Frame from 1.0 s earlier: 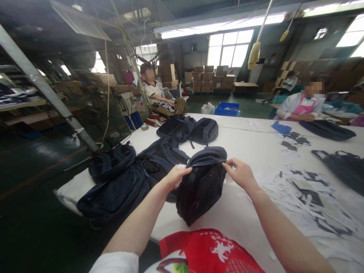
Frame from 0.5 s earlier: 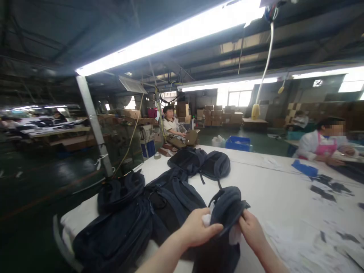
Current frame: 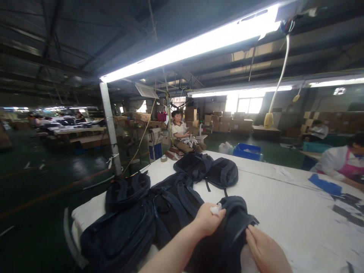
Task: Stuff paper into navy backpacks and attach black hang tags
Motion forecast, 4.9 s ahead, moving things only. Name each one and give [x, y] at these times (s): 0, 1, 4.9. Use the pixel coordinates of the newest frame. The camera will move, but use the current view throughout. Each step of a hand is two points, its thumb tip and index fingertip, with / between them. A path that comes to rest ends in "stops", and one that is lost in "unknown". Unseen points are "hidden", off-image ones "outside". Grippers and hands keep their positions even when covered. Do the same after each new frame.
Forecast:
navy backpack: [229, 237] [227, 235] [264, 251]
crumpled white paper: [216, 209] [217, 212] [231, 240]
left hand: [226, 213]/[217, 221] [232, 230]/[214, 211] [241, 249]/[237, 247]
right hand: [246, 230]/[243, 241] outside unknown

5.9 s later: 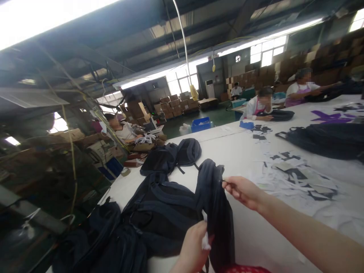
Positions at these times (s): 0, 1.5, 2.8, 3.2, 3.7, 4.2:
navy backpack: [216, 216] [213, 227] [214, 200] [214, 227] [214, 221] [217, 216]
crumpled white paper: [205, 241] [190, 215] [198, 220] [196, 224] [184, 211] [211, 230]
left hand: [210, 237]/[217, 233] [202, 207]/[198, 216] [209, 218]/[200, 213] [210, 218]/[202, 227] [193, 203]/[191, 207] [229, 229]/[232, 238]

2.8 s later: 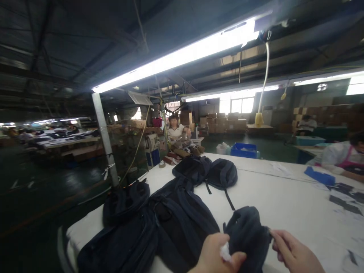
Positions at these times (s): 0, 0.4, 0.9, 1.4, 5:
navy backpack: [246, 244] outside [244, 268] [253, 265] outside
crumpled white paper: [225, 252] [224, 253] [217, 228] [247, 271] hidden
left hand: [240, 259]/[228, 245] [244, 258]/[231, 262] [230, 228]/[226, 231] outside unknown
right hand: [270, 234]/[269, 242] [273, 238]/[265, 224] [258, 235]/[251, 221] [260, 249]/[251, 236] unknown

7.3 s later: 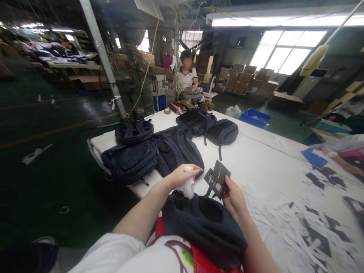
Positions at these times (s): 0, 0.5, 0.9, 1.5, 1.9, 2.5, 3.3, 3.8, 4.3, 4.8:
crumpled white paper: [188, 183] [193, 183] [195, 182] [201, 189] [191, 176] [184, 170] [193, 176] [200, 182] [207, 185] [206, 187]
black hang tag: [219, 177] [215, 179] [214, 182] [213, 188] [218, 180] [214, 182] [218, 182] [218, 179] [225, 192] [219, 194]
left hand: [201, 172]/[202, 172] [204, 179]/[200, 183] [201, 182]/[207, 182] [202, 189]/[207, 190] [193, 176]/[198, 169] [191, 155]/[193, 165] [195, 161]/[202, 173] [196, 162]/[212, 165] [219, 197]/[218, 164] [211, 191]/[220, 171]
right hand: [225, 176]/[221, 175] [221, 179]/[218, 175] [218, 180]/[215, 179] [214, 185]/[213, 183] [222, 179]/[221, 178] [217, 183]/[215, 179] [220, 184]/[218, 180] [222, 182]/[216, 177] unknown

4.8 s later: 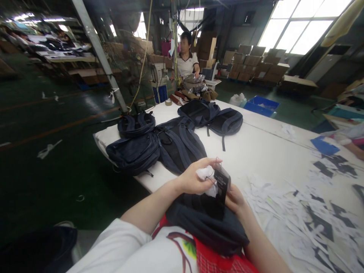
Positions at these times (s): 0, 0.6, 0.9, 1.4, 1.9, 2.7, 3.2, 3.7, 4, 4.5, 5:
navy backpack: [206, 223] [206, 223] [206, 223] [206, 223] [212, 206] [218, 189] [231, 168] [223, 191] [210, 193] stops
crumpled white paper: [207, 178] [202, 177] [198, 170] [206, 178] [202, 162] [224, 162] [227, 174] [207, 173] [205, 158] [207, 155] [211, 155]
black hang tag: [221, 184] [216, 182] [216, 173] [216, 180] hidden hidden hidden hidden [224, 177] [232, 165] [239, 159]
left hand: [212, 182]/[222, 161] [212, 168]/[219, 168] [198, 155]/[206, 163] [207, 157]/[216, 150] [215, 167]/[210, 142] [241, 167]/[221, 139] [223, 179]/[237, 160] [221, 190]/[228, 183] [222, 143]/[228, 151] [215, 139]/[222, 143] [223, 154]/[223, 144]
right hand: [219, 180]/[214, 179] [214, 181]/[211, 180] [216, 178]/[215, 179] [217, 178]/[216, 178] [246, 243]/[235, 229] [241, 179]/[245, 192] unknown

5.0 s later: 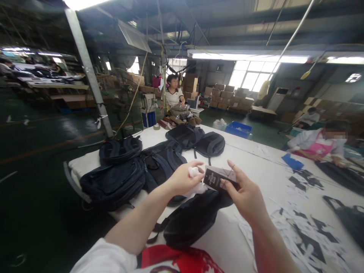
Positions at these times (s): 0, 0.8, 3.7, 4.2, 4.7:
crumpled white paper: [195, 177] [202, 195] hidden [193, 209] [199, 212]
black hang tag: [219, 180] [252, 180] hidden hidden hidden
left hand: [205, 176]/[205, 166] [213, 192]/[212, 188] unknown
right hand: [227, 180]/[229, 162] [258, 173]/[258, 161] [223, 208]/[222, 211] [204, 208]/[202, 210] [228, 198]/[224, 204]

